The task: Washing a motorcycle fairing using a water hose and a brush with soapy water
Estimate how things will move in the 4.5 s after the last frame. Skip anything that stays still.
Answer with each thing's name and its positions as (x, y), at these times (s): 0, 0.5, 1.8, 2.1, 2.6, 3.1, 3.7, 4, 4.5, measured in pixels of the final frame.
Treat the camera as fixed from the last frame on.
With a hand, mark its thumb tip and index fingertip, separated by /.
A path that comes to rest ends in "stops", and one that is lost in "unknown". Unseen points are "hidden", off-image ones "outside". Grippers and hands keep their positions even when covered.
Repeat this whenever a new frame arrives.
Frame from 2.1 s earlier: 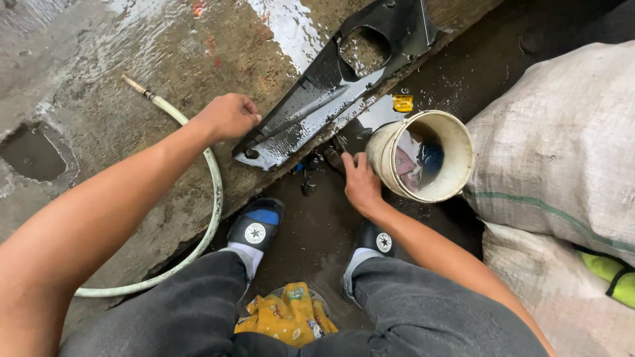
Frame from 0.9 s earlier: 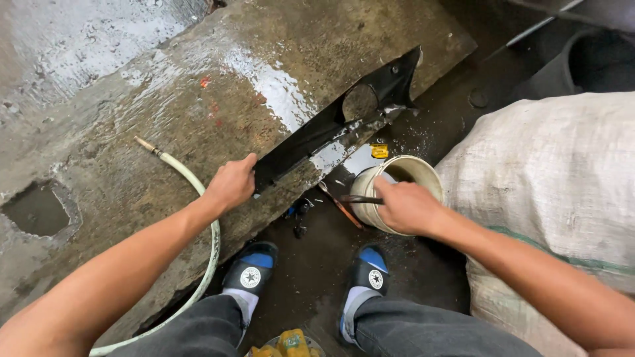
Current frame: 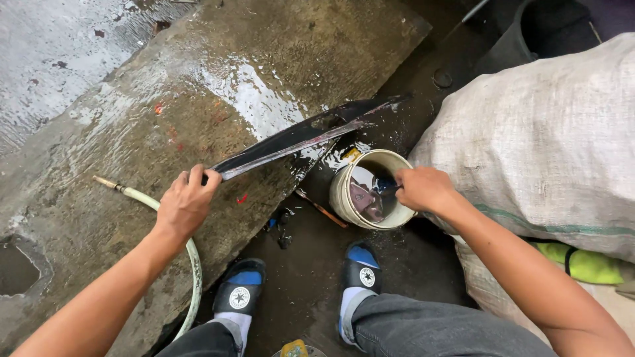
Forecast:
black plastic motorcycle fairing: (306, 134) (278, 140) (268, 146) (269, 146) (280, 123) stops
dark-handled paintbrush: (393, 184) (386, 177) (377, 193) (393, 174) (356, 148) (281, 174) (267, 188) (276, 179) (270, 185)
left hand: (204, 185)/(206, 174) (208, 209)/(205, 198) (211, 223)/(206, 217) (216, 245)/(205, 214) (222, 212)/(221, 193) (225, 214)/(226, 189) (230, 217)/(230, 199) (232, 216)/(229, 206) (231, 215)/(227, 211)
right hand: (403, 191)/(404, 187) (392, 182)/(390, 174) (375, 194)/(375, 195) (391, 180)/(391, 177) (360, 157)/(355, 145) (285, 182)/(278, 172) (267, 199)/(262, 190) (276, 185)/(272, 177) (275, 193)/(269, 185)

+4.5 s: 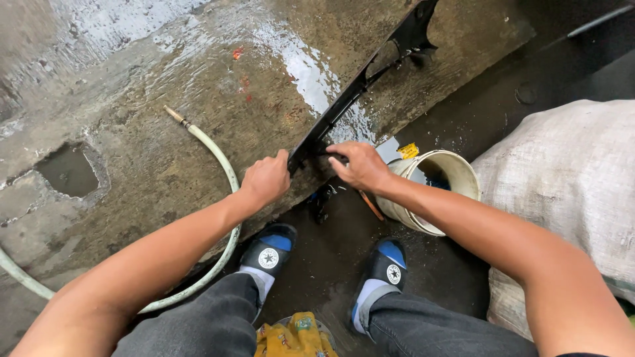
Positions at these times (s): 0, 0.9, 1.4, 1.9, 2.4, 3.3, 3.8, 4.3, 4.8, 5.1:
dark-handled paintbrush: (329, 151) (325, 157) (325, 162) (347, 135) (359, 121) (360, 126) (364, 131) (361, 127) (363, 123) (365, 119)
right hand: (333, 160)/(327, 151) (329, 163)/(323, 155) (330, 168)/(323, 159) (347, 141)/(343, 133) (363, 127)/(358, 119) (365, 133)/(359, 123) (368, 139)/(361, 129) (366, 136)/(359, 129) (364, 129)/(360, 124) (366, 124)/(362, 119)

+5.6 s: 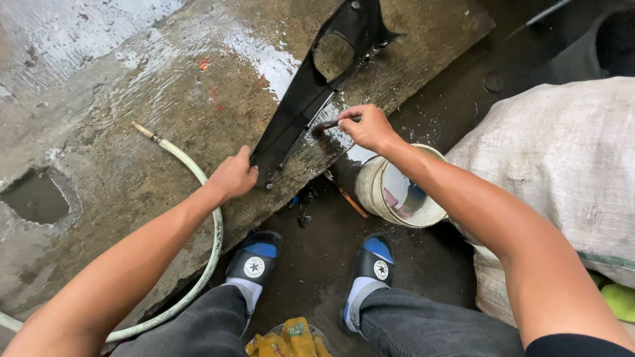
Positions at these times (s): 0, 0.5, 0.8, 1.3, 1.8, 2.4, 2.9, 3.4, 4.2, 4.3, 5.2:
black plastic motorcycle fairing: (316, 87) (302, 95) (301, 97) (301, 88) (309, 76) (322, 84) (325, 92) stops
dark-handled paintbrush: (336, 123) (329, 126) (341, 113) (358, 90) (360, 101) (387, 103) (385, 121) (363, 142) (363, 123) (359, 128) (380, 109)
left hand: (256, 171)/(250, 168) (255, 169)/(249, 171) (251, 168)/(250, 169) (248, 158)/(247, 164) (249, 150)/(249, 156) (254, 153)/(252, 162) (257, 160)/(256, 167) stops
right hand: (341, 126)/(337, 121) (335, 137)/(328, 125) (342, 128)/(336, 114) (360, 108)/(357, 89) (361, 111)/(352, 103) (393, 113)/(387, 99) (391, 114)/(388, 107) (387, 110)/(371, 132) (361, 133)/(365, 120) (358, 136)/(362, 125) (378, 119)/(382, 113)

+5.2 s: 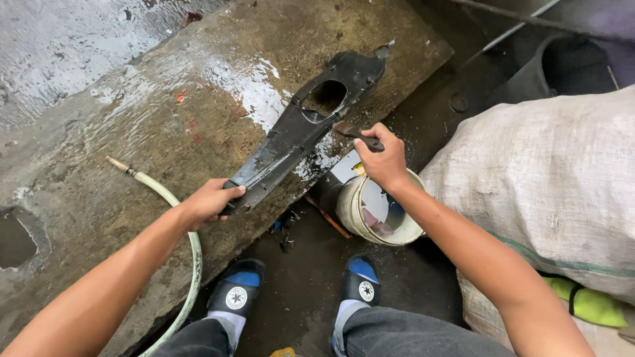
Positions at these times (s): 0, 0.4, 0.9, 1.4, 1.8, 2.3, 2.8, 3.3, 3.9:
black plastic motorcycle fairing: (306, 122) (306, 122) (308, 120) (311, 118) (313, 118) (313, 117) (316, 115) stops
dark-handled paintbrush: (357, 136) (343, 149) (330, 168) (329, 172) (325, 181) (329, 176) (326, 188) (309, 210) (324, 190)
left hand: (243, 192)/(240, 200) (247, 190)/(244, 197) (248, 189)/(245, 197) (251, 185)/(249, 193) (256, 184)/(255, 191) (260, 183)/(259, 190) (266, 180)/(265, 187) stops
right hand: (356, 145)/(359, 139) (343, 160)/(346, 153) (332, 180)/(333, 172) (331, 181)/(333, 172) (328, 190)/(332, 183) (330, 188)/(334, 180) (324, 200)/(327, 194) (312, 217)/(316, 212) (325, 201)/(329, 196)

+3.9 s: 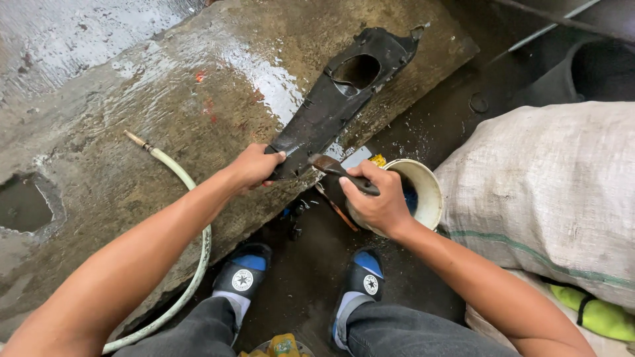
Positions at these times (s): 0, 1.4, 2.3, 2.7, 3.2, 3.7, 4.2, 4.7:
black plastic motorcycle fairing: (335, 97) (334, 94) (326, 106) (330, 98) (348, 106) (345, 104) (336, 103) (330, 103)
dark-handled paintbrush: (342, 174) (338, 181) (429, 175) (393, 191) (406, 171) (297, 172) (290, 187) (293, 179)
left hand: (282, 159)/(280, 165) (280, 155)/(280, 163) (275, 160)/(264, 162) (266, 174)/(256, 149) (259, 185)/(264, 166) (258, 191)/(266, 162) (258, 189)/(265, 161) (255, 188)/(261, 163)
right hand: (342, 185)/(346, 180) (341, 187)/(345, 182) (430, 174)/(432, 175) (387, 197)/(389, 190) (397, 176)/(403, 168) (295, 181)/(293, 173) (287, 189)/(289, 183) (294, 185)/(293, 180)

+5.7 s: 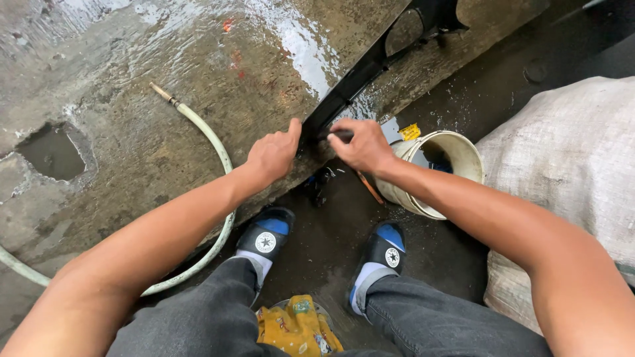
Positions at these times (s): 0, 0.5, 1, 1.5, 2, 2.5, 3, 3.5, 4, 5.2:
black plastic motorcycle fairing: (371, 64) (371, 61) (369, 69) (368, 66) (365, 64) (360, 62) (356, 61) (347, 63) (362, 51) (364, 56)
dark-handled paintbrush: (333, 135) (344, 126) (355, 125) (356, 115) (368, 116) (356, 123) (339, 140) (356, 135) (377, 154) (369, 156)
left hand: (283, 155)/(289, 124) (286, 158)/(288, 122) (283, 155)/(284, 122) (284, 156)/(284, 121) (284, 154)/(282, 122) (282, 151)/(277, 120) (285, 151)/(273, 125) (286, 149)/(272, 131) (294, 127)/(293, 127) (300, 127)/(298, 129)
right hand: (333, 137)/(331, 131) (344, 131)/(342, 126) (354, 129)/(352, 120) (359, 125)/(358, 116) (367, 125)/(362, 116) (356, 132)/(349, 124) (346, 148)/(338, 140) (359, 145)/(352, 136) (386, 165)/(379, 151) (379, 162)/(372, 156)

